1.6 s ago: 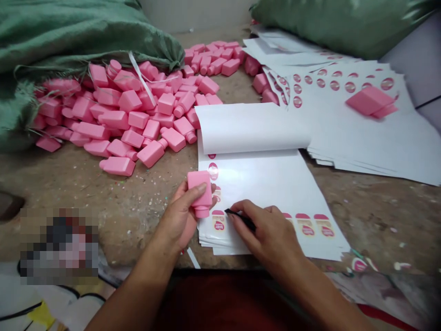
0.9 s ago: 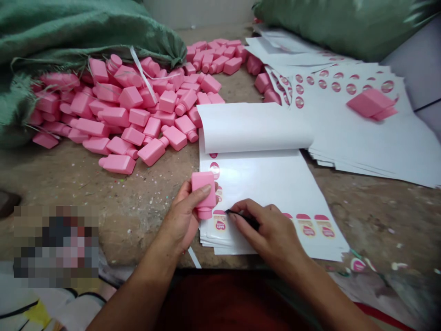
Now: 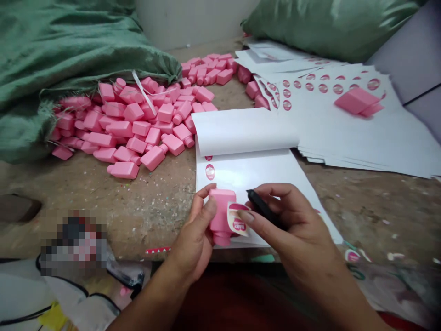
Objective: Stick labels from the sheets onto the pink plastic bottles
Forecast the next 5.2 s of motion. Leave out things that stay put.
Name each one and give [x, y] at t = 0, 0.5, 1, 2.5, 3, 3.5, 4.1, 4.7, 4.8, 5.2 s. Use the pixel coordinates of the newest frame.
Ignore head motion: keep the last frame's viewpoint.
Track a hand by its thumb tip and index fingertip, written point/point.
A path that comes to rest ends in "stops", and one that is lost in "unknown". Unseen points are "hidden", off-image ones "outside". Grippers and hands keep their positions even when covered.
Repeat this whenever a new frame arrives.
black pen-shaped tool: [265, 209] [256, 211] [254, 209] [242, 196] [240, 194] [233, 189] [235, 191] [244, 186] [246, 185] [267, 190]
pink and cream label: [213, 194] [213, 194] [213, 194] [213, 194] [213, 194] [213, 194] [213, 194] [228, 192] [230, 191] [247, 197]
left hand: [214, 196]/[216, 187] [206, 193]/[221, 190] [212, 198]/[218, 190] [72, 271]/[74, 261] [218, 210]/[220, 180] [219, 211]/[218, 175] [218, 211]/[216, 172] [208, 195]/[202, 163] [176, 173]/[172, 154] [159, 170]/[147, 160]
right hand: [242, 210]/[253, 200] [240, 211]/[248, 197] [239, 210]/[244, 195] [239, 201]/[242, 199] [229, 190]/[228, 190] [226, 184]/[226, 189] [227, 188]/[223, 185] unknown

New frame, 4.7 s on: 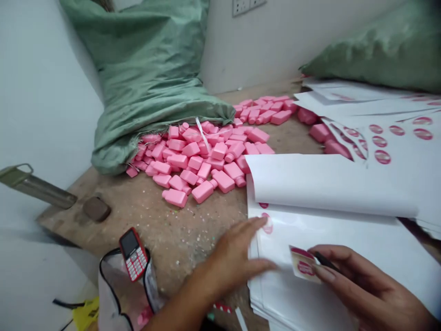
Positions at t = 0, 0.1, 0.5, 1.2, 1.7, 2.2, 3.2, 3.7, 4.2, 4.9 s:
pink plastic bottle: [204, 191] [204, 191] [206, 197] [275, 287] [287, 299] [283, 296] [272, 308] outside hidden hidden
pink plastic bottle: [175, 198] [175, 198] [175, 198] [175, 198] [175, 198] [175, 198] [175, 198] [175, 198] [178, 197] [312, 274]
black pen-shaped tool: [327, 264] [331, 264] [374, 287] [379, 320] [369, 320] [364, 319] [356, 299] [396, 306] [438, 313] outside
pink and cream label: [297, 260] [302, 261] [328, 278] [317, 317] [301, 310] [301, 310] [274, 304] hidden hidden hidden
left hand: [269, 255]/[262, 213] [230, 216]/[227, 196] [213, 209]/[202, 196] [284, 278]/[271, 250] [263, 261]/[279, 257] [299, 291]/[281, 260] [273, 287]/[277, 275] outside/[129, 319] [176, 206]/[183, 194] [346, 281]/[323, 258]

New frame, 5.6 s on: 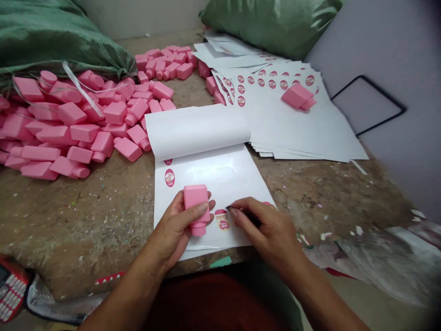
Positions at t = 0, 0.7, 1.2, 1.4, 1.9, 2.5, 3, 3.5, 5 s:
pink plastic bottle: [196, 208] [198, 208] [198, 210] [196, 208] [192, 206] [206, 231] [208, 230] [207, 230] outside
black pen-shaped tool: [246, 215] [246, 216] [245, 216] [247, 216] [283, 247] [246, 223] [238, 221] [236, 222] hidden
pink and cream label: [223, 220] [223, 220] [223, 220] [223, 220] [242, 240] [219, 236] [213, 229] [213, 229] hidden
left hand: [208, 201]/[204, 191] [210, 202]/[205, 192] [211, 204]/[206, 193] [208, 202]/[203, 191] [202, 199]/[199, 189] [184, 200]/[205, 198] [184, 201]/[205, 199] [199, 209]/[207, 201] outside
right hand: [235, 208]/[230, 213] [237, 208]/[233, 214] [234, 208]/[232, 212] [235, 209]/[230, 210] [258, 255]/[248, 231] [223, 221]/[232, 208] [219, 216]/[224, 208] [219, 216]/[221, 209] unknown

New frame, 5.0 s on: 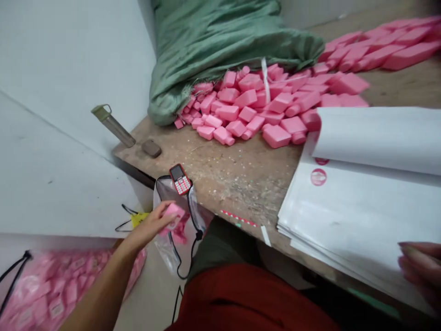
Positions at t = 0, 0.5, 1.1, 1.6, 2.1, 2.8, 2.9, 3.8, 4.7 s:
pink plastic bottle: [223, 136] [225, 138] [267, 160] [370, 235] [406, 246] [403, 245] [396, 241] [395, 237] [384, 230]
left hand: [177, 214]/[176, 206] [218, 140]/[227, 133] [293, 161]/[284, 147] [362, 231]/[434, 235] outside outside/[440, 231] outside/[433, 226] outside/[428, 219] outside/[420, 214]

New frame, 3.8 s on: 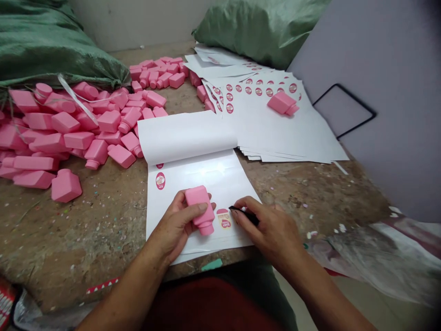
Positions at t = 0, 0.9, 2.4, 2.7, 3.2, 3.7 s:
pink plastic bottle: [201, 209] [197, 207] [198, 237] stops
black pen-shaped tool: [247, 215] [252, 255] [228, 229] [226, 228] [225, 229] [223, 234]
pink and cream label: [225, 219] [220, 230] [202, 238] [202, 237] [203, 236] [202, 233]
left hand: [207, 203]/[202, 192] [204, 201]/[199, 190] [173, 205]/[197, 202] [176, 206]/[197, 203] [197, 220]/[197, 203] [210, 241]/[194, 207]
right hand: [235, 209]/[234, 210] [237, 254]/[225, 227] [210, 225]/[212, 219] [210, 225]/[211, 218] [210, 226]/[209, 218] [215, 223]/[210, 206]

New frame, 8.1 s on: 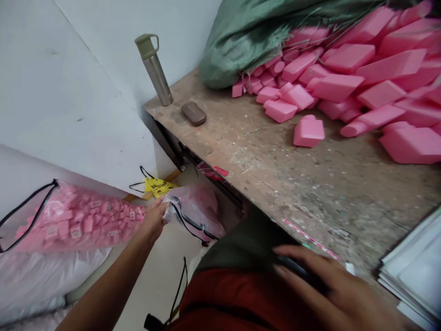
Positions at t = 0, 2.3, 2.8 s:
clear bag with black trim: [194, 213] [194, 201] [206, 212]
right hand: [262, 262]/[254, 249] [213, 212]/[208, 208] [226, 221]/[211, 212]

